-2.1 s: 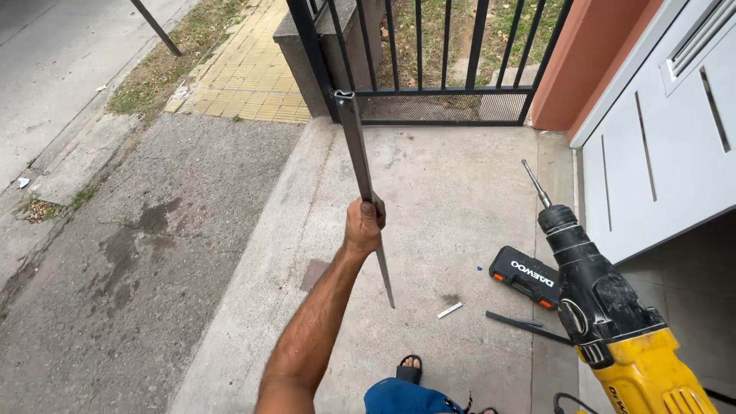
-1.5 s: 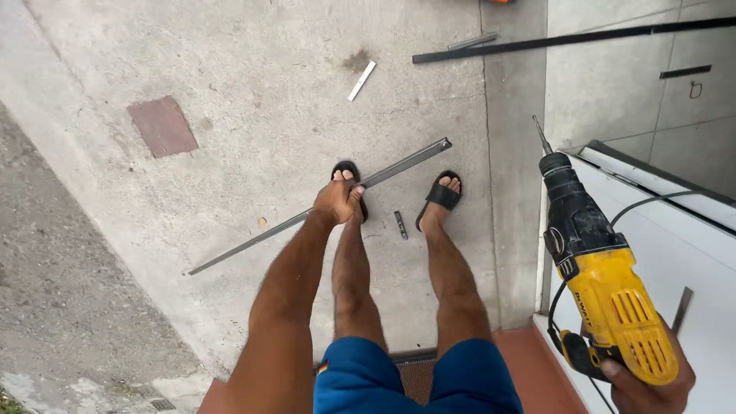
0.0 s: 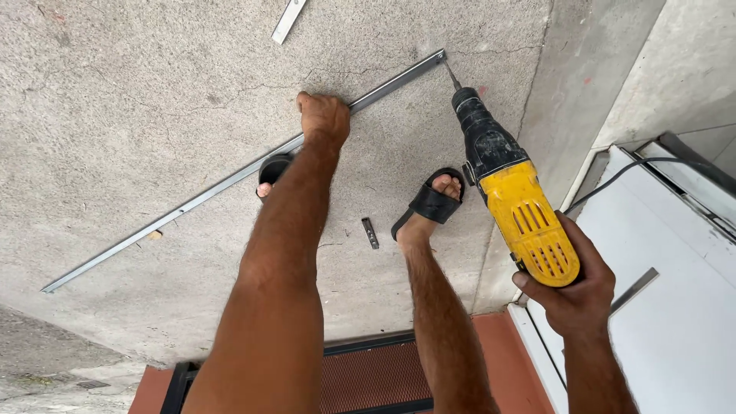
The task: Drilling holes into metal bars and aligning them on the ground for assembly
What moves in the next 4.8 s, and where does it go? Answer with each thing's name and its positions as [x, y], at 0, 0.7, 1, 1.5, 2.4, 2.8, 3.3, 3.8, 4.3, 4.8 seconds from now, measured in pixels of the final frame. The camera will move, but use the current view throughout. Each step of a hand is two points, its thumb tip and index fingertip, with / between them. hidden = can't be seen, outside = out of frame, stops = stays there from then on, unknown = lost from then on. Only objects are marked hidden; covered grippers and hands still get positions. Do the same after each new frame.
yellow and black hammer drill: [509, 187] [496, 179] [497, 174] [497, 175] [496, 169] [495, 165] [506, 165] [509, 163] [507, 160] [508, 152]
left hand: [336, 112]/[328, 114] [341, 117]/[330, 116] [342, 115]/[331, 118] [343, 115]/[332, 118] [344, 113]/[337, 120] [339, 118]/[337, 125] [482, 102]/[482, 98] [481, 103]/[481, 100] [479, 99]/[481, 97] [476, 93]/[483, 95]
right hand: [516, 275]/[556, 214] [503, 268]/[548, 207] [504, 266]/[549, 205] [503, 267]/[549, 205] [502, 264]/[550, 200] [501, 258]/[550, 192] [522, 261]/[569, 185] [522, 259]/[567, 182] [517, 256]/[563, 180] [515, 247]/[563, 168]

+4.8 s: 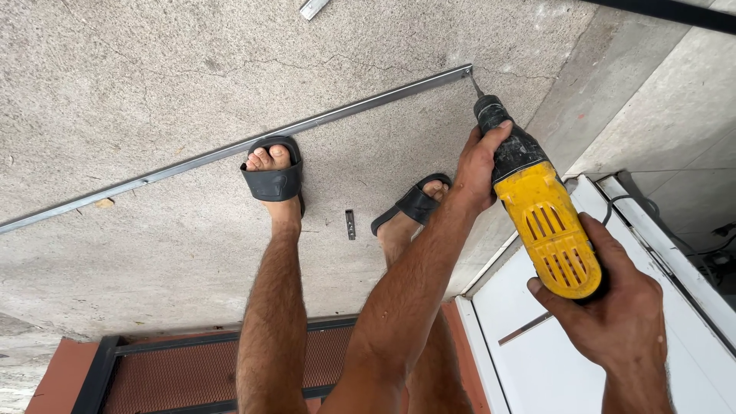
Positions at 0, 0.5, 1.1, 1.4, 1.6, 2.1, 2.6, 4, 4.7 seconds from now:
long gray metal bar: [239, 147] [239, 147] [239, 147] [239, 147] [239, 147] [239, 147] [239, 147] [303, 89] [374, 234]
yellow and black hammer drill: [530, 190] [550, 162] [577, 197] [504, 197] [485, 202] [497, 184] [498, 176] [482, 210] [526, 161]
left hand: [507, 126]/[503, 124] [503, 98]/[518, 105] [529, 104]/[491, 117] [518, 129]/[486, 122] [510, 138]/[479, 133] [529, 132]/[500, 121] [524, 124]/[510, 136] [323, 88]/[323, 75] [413, 317]/[429, 276]
right hand: [536, 284]/[585, 218] [552, 248]/[587, 163] [598, 243]/[589, 210] [495, 269]/[537, 230] [480, 262]/[518, 221] [531, 219]/[512, 193] [539, 214]/[518, 189] [370, 178]/[422, 179] [355, 252]/[361, 228]

